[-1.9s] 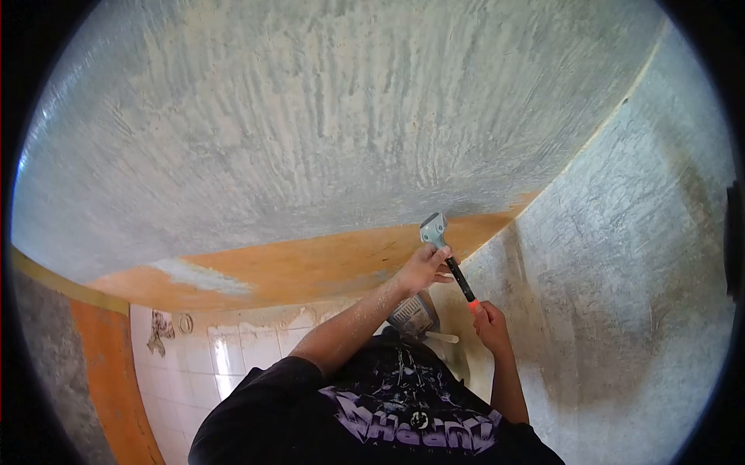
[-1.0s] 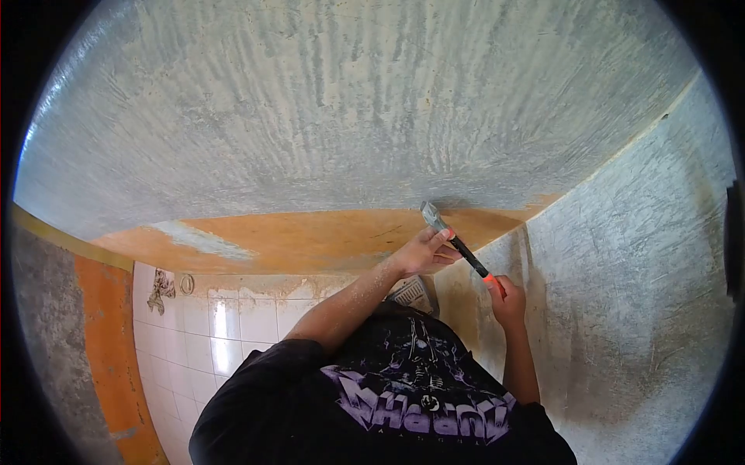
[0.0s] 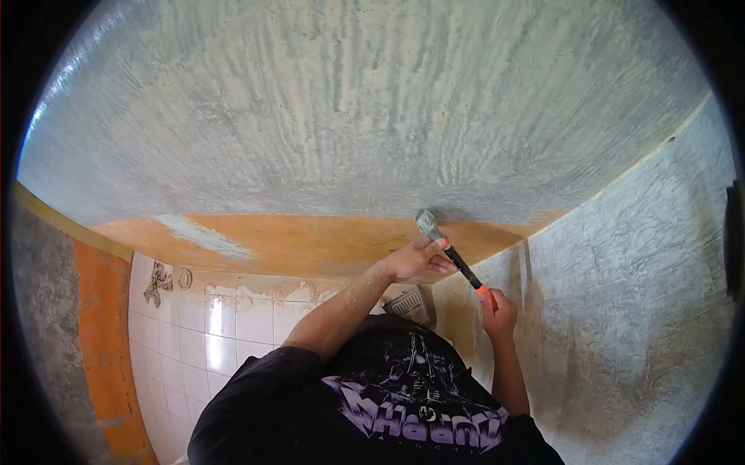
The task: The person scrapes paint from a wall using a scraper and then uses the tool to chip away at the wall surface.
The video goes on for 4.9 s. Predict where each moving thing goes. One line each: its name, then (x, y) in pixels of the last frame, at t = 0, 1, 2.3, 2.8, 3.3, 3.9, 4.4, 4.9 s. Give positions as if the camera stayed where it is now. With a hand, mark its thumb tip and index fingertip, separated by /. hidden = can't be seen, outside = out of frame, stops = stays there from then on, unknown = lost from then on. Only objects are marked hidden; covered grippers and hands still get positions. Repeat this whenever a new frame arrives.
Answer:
paint scraper with black and orange handle: (456, 259) (456, 257) (429, 254) (413, 252) (426, 252) (425, 255) (424, 258) (412, 258)
left hand: (446, 239)/(454, 248) (442, 240)/(452, 249) (416, 238)/(428, 243) (399, 236)/(414, 244) (405, 226)/(419, 239) (408, 231)/(420, 243) (406, 233)/(416, 245) (394, 233)/(405, 246)
right hand: (484, 294)/(489, 294) (484, 292)/(489, 292) (463, 287)/(471, 288) (449, 285)/(456, 286) (464, 294)/(462, 291) (462, 293)/(460, 298) (457, 296)/(454, 301) (449, 295)/(448, 299)

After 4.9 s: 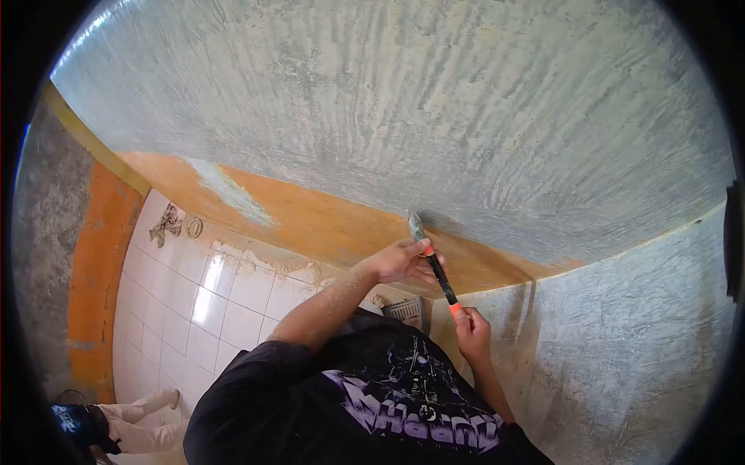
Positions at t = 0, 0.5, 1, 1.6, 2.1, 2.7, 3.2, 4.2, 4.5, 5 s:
paint scraper with black and orange handle: (436, 267) (422, 261) (426, 264) (415, 259) (400, 253) (424, 260) (427, 266) (402, 257) (388, 253) (351, 237)
left hand: (428, 240)/(434, 255) (413, 234)/(423, 248) (419, 238)/(429, 253) (407, 234)/(418, 251) (387, 225)/(400, 241) (414, 235)/(425, 252) (416, 241)/(426, 255) (390, 230)/(404, 248) (375, 225)/(390, 242) (336, 211)/(352, 226)
right hand: (461, 312)/(458, 316) (448, 308)/(445, 311) (449, 312)/(447, 316) (441, 309)/(437, 313) (427, 297)/(428, 300) (452, 309)/(449, 316) (449, 313)/(447, 318) (426, 304)/(427, 308) (414, 299)/(416, 304) (377, 282)/(384, 287)

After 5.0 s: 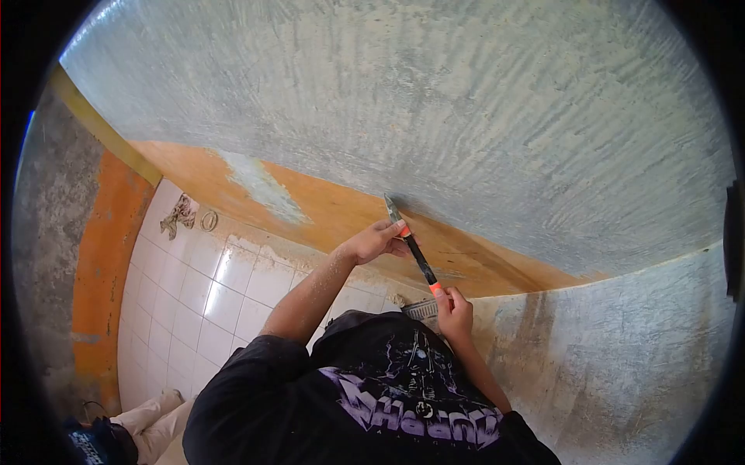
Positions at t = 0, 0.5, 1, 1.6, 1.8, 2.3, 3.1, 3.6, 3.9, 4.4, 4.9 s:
paint scraper with black and orange handle: (413, 246) (376, 234) (338, 224) (396, 261) (443, 277) (476, 278) (458, 270) (465, 269) (456, 267) (455, 266) (446, 265)
left hand: (401, 221)/(414, 235) (358, 202)/(372, 213) (321, 192)/(336, 201) (388, 234)/(396, 244) (441, 254)/(445, 264) (477, 256)/(478, 263) (459, 251)/(460, 260) (466, 252)/(467, 261) (454, 247)/(456, 258) (454, 246)/(456, 258) (442, 241)/(445, 253)
right hand: (438, 291)/(441, 295) (402, 272)/(407, 277) (361, 260)/(368, 266) (414, 306)/(413, 308) (457, 322)/(451, 324) (485, 321)/(481, 324) (470, 317)/(466, 320) (476, 318)/(474, 319) (471, 316)/(468, 318) (468, 314)/(466, 317) (462, 308)/(463, 308)

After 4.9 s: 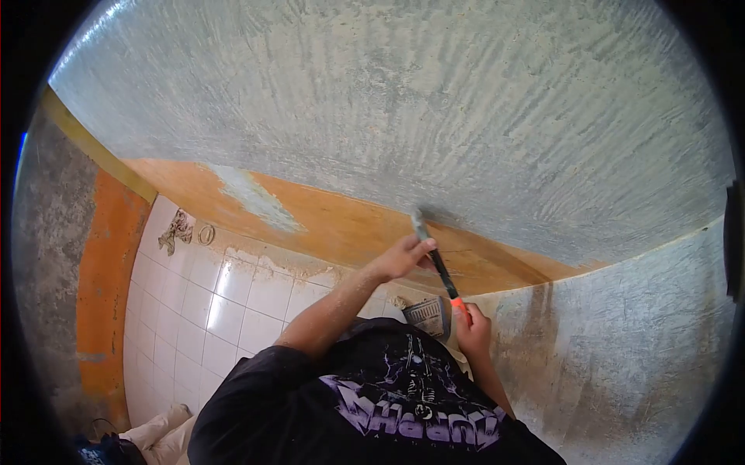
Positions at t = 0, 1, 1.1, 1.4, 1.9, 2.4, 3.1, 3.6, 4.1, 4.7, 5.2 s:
paint scraper with black and orange handle: (439, 264) (423, 259) (430, 259) (429, 263) (423, 258) (401, 252) (382, 245) (367, 242) (374, 246) (362, 238) (365, 239)
left hand: (432, 240)/(437, 252) (419, 236)/(424, 248) (426, 239)/(430, 252) (426, 241)/(429, 254) (416, 237)/(420, 248) (398, 229)/(402, 243) (378, 222)/(384, 237) (358, 221)/(364, 234) (364, 225)/(366, 237) (350, 220)/(357, 233) (352, 219)/(360, 232)
right hand: (457, 306)/(459, 306) (443, 307)/(444, 309) (446, 309)/(447, 311) (442, 311)/(444, 314) (439, 307)/(440, 309) (420, 300)/(425, 302) (406, 293)/(411, 296) (386, 291)/(392, 295) (388, 296)/(391, 301) (383, 289)/(386, 296) (382, 289)/(385, 296)

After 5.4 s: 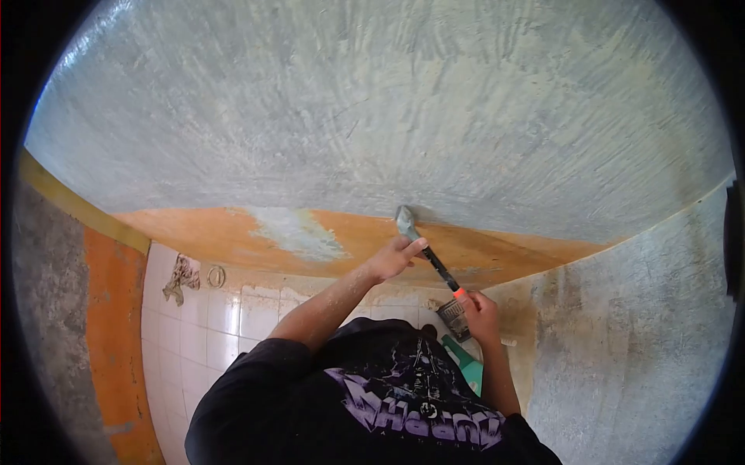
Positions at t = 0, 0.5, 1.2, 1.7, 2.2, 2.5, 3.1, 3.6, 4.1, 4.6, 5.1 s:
paint scraper with black and orange handle: (432, 257) (433, 256) (430, 257) (426, 256) (409, 253) (418, 260) (497, 272) (497, 271) (491, 268) (495, 269) (489, 269)
left hand: (422, 243)/(423, 251) (425, 242)/(426, 250) (420, 240)/(425, 249) (413, 240)/(421, 249) (398, 233)/(409, 241) (393, 227)/(414, 233) (482, 241)/(495, 245) (485, 242)/(494, 245) (479, 239)/(488, 244) (483, 240)/(492, 246) (475, 239)/(485, 247)
right hand: (463, 297)/(465, 301) (468, 295)/(470, 301) (460, 293)/(464, 299) (454, 295)/(458, 299) (441, 294)/(442, 298) (445, 300)/(443, 302) (512, 302)/(504, 310) (512, 299)/(509, 309) (507, 298)/(503, 308) stops

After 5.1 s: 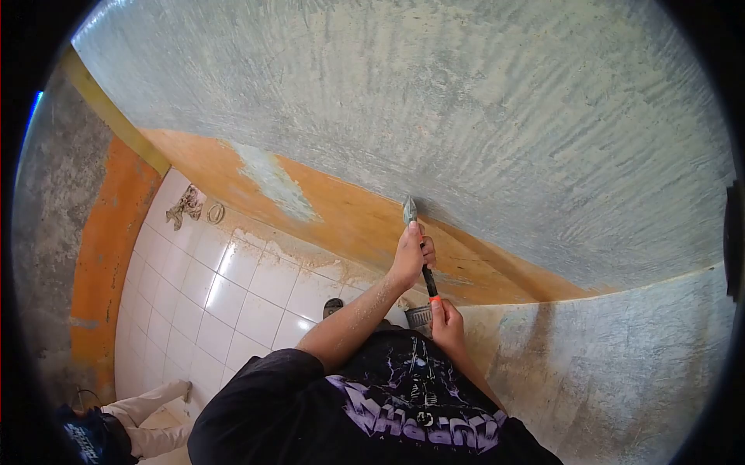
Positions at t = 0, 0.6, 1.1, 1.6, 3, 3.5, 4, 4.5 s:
paint scraper with black and orange handle: (424, 260) (433, 266) (421, 259) (416, 255) (401, 248) (423, 261) (412, 254) (386, 244)
left hand: (413, 221)/(424, 234) (425, 227)/(434, 242) (414, 220)/(423, 234) (405, 214)/(416, 230) (389, 208)/(399, 224) (414, 220)/(423, 236) (401, 212)/(410, 230) (375, 201)/(383, 219)
right hand: (436, 302)/(432, 311) (441, 309)/(435, 317) (435, 300)/(429, 308) (432, 297)/(427, 308) (416, 291)/(410, 300) (435, 302)/(429, 312) (424, 295)/(420, 301) (397, 288)/(396, 293)

